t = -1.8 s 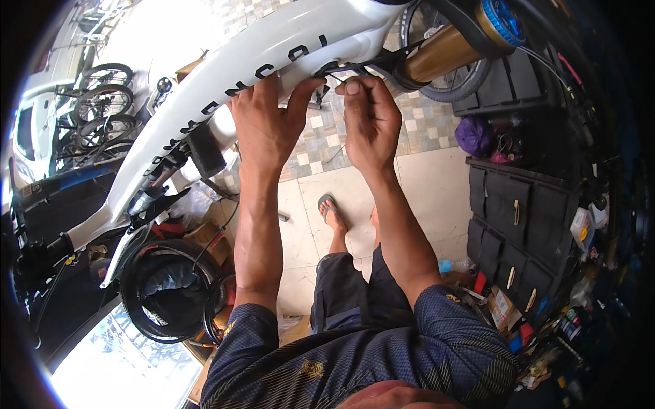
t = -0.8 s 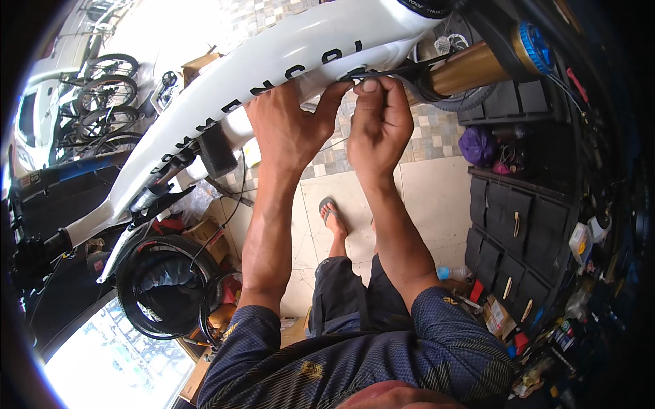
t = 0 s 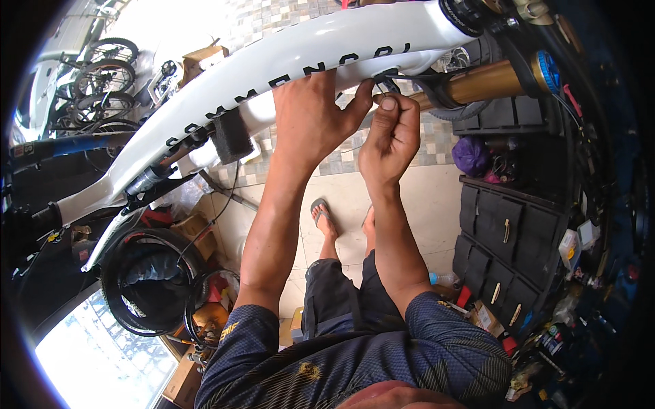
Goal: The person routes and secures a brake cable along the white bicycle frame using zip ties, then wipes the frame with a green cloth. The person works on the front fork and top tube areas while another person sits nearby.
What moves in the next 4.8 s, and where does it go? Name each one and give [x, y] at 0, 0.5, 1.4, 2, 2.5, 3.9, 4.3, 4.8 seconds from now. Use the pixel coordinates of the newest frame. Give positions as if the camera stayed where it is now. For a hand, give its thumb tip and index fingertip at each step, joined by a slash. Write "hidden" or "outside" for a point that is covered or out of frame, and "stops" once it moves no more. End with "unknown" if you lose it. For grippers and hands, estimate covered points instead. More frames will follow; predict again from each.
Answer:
thin black zip tie: [381, 90] [386, 90] [391, 87] [389, 98] [388, 92] [400, 100] [392, 91] [384, 82]
left hand: [366, 90]/[340, 67] [369, 87]/[337, 82] [372, 89]/[345, 66] [372, 89]/[344, 81] [375, 90]/[342, 91] [379, 88]/[345, 66] [377, 89]/[340, 60] [371, 90]/[337, 56]
right hand: [386, 102]/[380, 101] [389, 100]/[381, 97] [390, 93]/[384, 92] [386, 111]/[388, 108] [387, 102]/[392, 97] [404, 112]/[405, 106] [395, 102]/[393, 96] [387, 92]/[388, 84]

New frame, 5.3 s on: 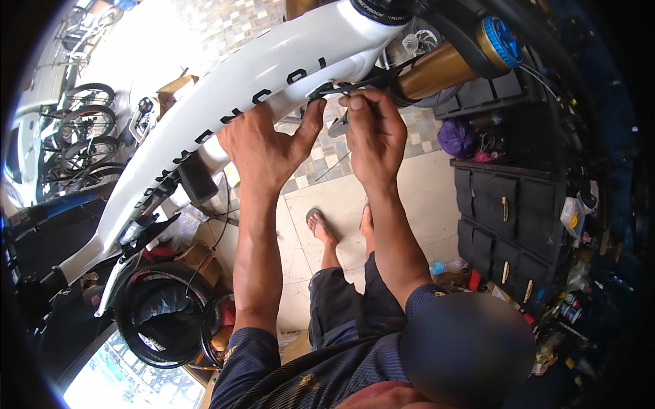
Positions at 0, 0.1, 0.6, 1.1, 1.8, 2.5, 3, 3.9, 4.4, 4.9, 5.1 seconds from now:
thin black zip tie: [343, 94] [335, 96] [322, 90] [327, 87] [322, 91] [321, 92] [320, 93] [317, 106] stops
left hand: [321, 107]/[271, 82] [320, 106]/[269, 84] [309, 98]/[258, 66] [306, 83]/[260, 49] [307, 84]/[263, 52] [301, 82]/[261, 51] [308, 98]/[269, 57] [297, 100]/[269, 55] [285, 98]/[261, 56] [292, 99]/[267, 57] [294, 97]/[266, 56]
right hand: [353, 103]/[348, 99] [344, 100]/[339, 96] [327, 101]/[321, 93] [330, 99]/[331, 88] [323, 98]/[335, 92] [313, 91]/[326, 86] [322, 102]/[332, 100] [324, 115]/[328, 109] [310, 110]/[321, 105] [308, 112]/[316, 105] [317, 119]/[321, 112]

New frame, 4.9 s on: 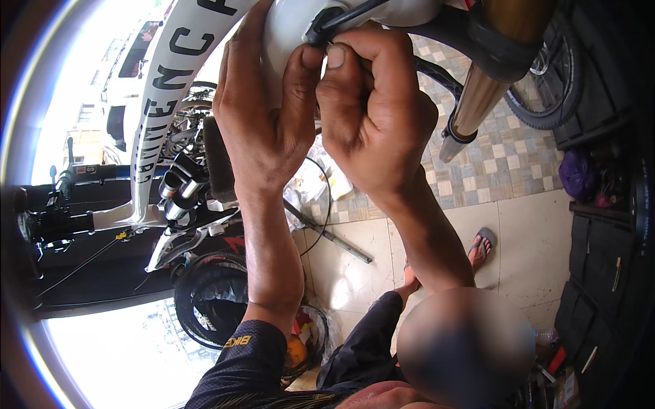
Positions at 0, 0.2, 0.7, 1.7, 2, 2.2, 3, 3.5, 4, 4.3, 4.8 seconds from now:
thin black zip tie: [330, 42] [333, 48] [325, 46] [323, 45] [348, 51] [340, 65] [387, 68] [396, 97] [402, 134] [404, 152] [442, 236]
left hand: [298, 46]/[260, 5] [295, 40]/[260, 4] [292, 33]/outside [290, 42]/[253, 7] [294, 35]/[261, 8] [306, 46]/[258, 9] [334, 83]/[278, 30] [345, 94]/[283, 38] [363, 134]/[315, 91] [339, 104]/[290, 53] [329, 115]/[269, 27]
right hand: [324, 61]/[333, 46] [342, 71]/[348, 60] [333, 68]/[342, 57] [336, 69]/[340, 57] [362, 79]/[363, 64] [366, 79]/[367, 63] [406, 87]/[406, 75] [410, 118]/[406, 93] [414, 147]/[414, 124] [407, 169]/[411, 155] [443, 247]/[445, 239]

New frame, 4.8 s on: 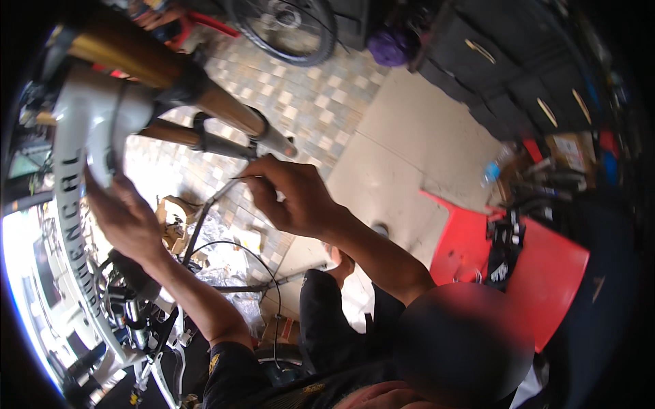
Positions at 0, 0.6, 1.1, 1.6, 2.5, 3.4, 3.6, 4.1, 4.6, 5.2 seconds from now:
thin black zip tie: [242, 178] hidden hidden hidden hidden hidden hidden [115, 146] stops
left hand: [116, 177]/[83, 165] [114, 178]/[82, 169] [103, 186]/[79, 165] [107, 177]/[69, 170] [101, 189]/[74, 166] [108, 171]/[75, 155] [108, 177]/[74, 152] [106, 171]/[79, 151] [101, 174]/[78, 152] [101, 174]/[78, 153]
right hand: [251, 183]/[245, 178] [177, 176]/[161, 161] [136, 150]/[135, 149] [130, 150]/[131, 151] [126, 162]/[131, 167] [119, 165]/[119, 156] [122, 153]/[120, 143] [130, 144]/[129, 141] stops

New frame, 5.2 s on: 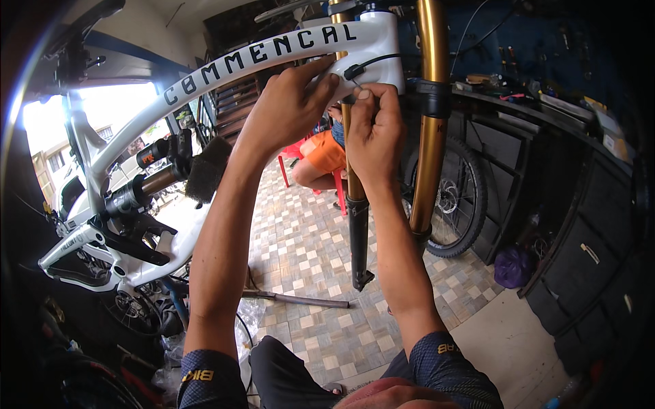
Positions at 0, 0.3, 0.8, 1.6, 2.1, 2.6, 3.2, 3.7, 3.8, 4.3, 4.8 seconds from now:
right hand: [361, 94]/[359, 94] [359, 93]/[359, 92] [359, 95]/[358, 96] [359, 86]/[358, 87] [351, 82]/[356, 83] [353, 83]/[359, 86] [363, 94]/[362, 100] [360, 83]/[364, 91] stops

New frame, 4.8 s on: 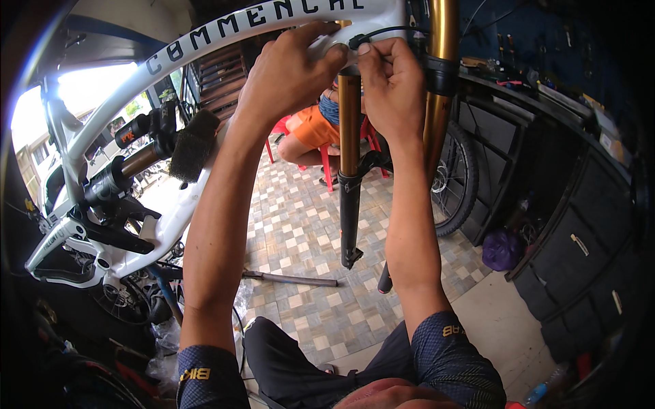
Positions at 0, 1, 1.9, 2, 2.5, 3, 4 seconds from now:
right hand: [359, 51]/[365, 58] [362, 42]/[379, 44] [352, 46]/[361, 50] [358, 46]/[365, 51] [363, 48]/[359, 50] [368, 52]/[365, 54] [362, 45]/[359, 50]

